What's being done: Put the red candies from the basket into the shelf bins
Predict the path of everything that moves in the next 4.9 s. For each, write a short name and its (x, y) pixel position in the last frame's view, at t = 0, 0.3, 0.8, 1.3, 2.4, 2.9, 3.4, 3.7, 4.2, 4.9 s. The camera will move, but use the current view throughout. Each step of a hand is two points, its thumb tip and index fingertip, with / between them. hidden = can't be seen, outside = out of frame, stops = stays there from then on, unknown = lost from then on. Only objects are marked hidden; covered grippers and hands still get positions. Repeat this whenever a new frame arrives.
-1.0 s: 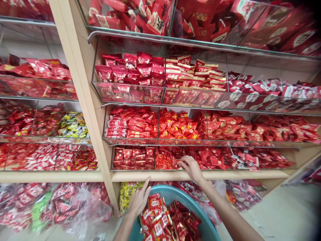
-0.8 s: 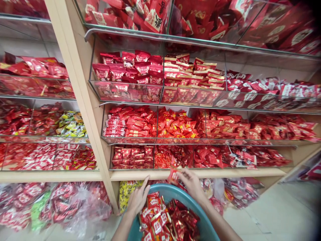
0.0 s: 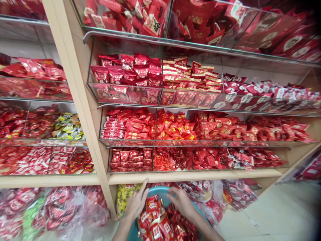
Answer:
teal plastic basket: (168, 220) (169, 216) (168, 213) (169, 215) (168, 222) (170, 228) (171, 227) (172, 228) (171, 227) (169, 222)
red candy packet: hidden hidden hidden hidden hidden hidden (176, 163) (176, 158) (160, 217) hidden
right hand: (167, 194)/(167, 194) (171, 159)/(172, 157) (171, 159)/(175, 161) (170, 163)/(175, 160) (176, 162)/(176, 159) (175, 162)/(176, 161) (177, 164)/(176, 164) (175, 160)/(177, 165) (158, 227)/(163, 224) (174, 167)/(174, 168)

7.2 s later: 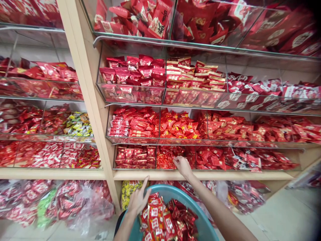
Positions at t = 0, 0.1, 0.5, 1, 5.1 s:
teal plastic basket: (172, 218) (171, 216) (171, 216) (172, 221) (169, 198)
left hand: (149, 188)/(146, 177) (149, 188)/(146, 178) (149, 188)/(145, 177) (149, 187)/(146, 177) (149, 178)/(150, 174)
right hand: (175, 161)/(174, 163) (173, 159)/(174, 162) (175, 160)/(175, 161) (179, 165)/(178, 168) unknown

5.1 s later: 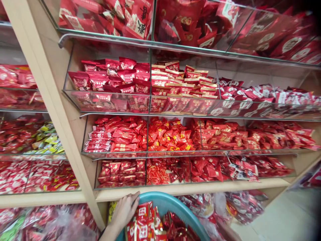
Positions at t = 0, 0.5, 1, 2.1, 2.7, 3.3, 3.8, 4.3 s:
teal plastic basket: (161, 222) (157, 217) (156, 219) (154, 214) (155, 218) (154, 220) (153, 222) (153, 218)

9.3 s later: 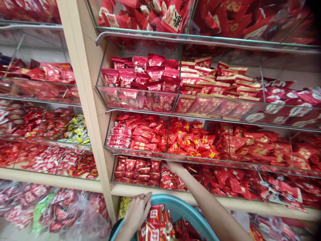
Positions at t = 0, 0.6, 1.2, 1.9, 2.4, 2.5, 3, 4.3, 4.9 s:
teal plastic basket: (165, 224) (165, 224) (169, 238) outside outside outside outside (170, 238) (171, 239)
red candy packet: hidden hidden (186, 180) (174, 227) (175, 216) (176, 212) (175, 229) (176, 238) (176, 238)
right hand: (161, 163)/(158, 157) (169, 158)/(167, 154) (197, 184)/(197, 186) (178, 210)/(181, 217) (183, 205)/(184, 210) (184, 203)/(185, 207) (178, 212)/(181, 219) (198, 181)/(193, 180) (202, 182)/(203, 187)

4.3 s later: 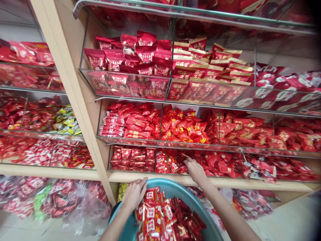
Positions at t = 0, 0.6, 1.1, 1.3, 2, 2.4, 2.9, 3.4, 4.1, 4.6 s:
red candy packet: (184, 168) (187, 168) (181, 180) (172, 192) (166, 192) (162, 195) (161, 195) (163, 196) (163, 196) hidden
red candy packet: (174, 164) (174, 164) (174, 164) (174, 164) (174, 164) (174, 164) (174, 164) (174, 164) (176, 169) (164, 195)
right hand: (190, 165)/(185, 165) (193, 165)/(193, 170) (189, 175)/(189, 178) (178, 184)/(180, 188) (172, 187)/(171, 191) (167, 193)/(167, 196) (161, 196)/(162, 196) (177, 164)/(183, 164) (178, 179)/(182, 175) (167, 202)/(169, 198)

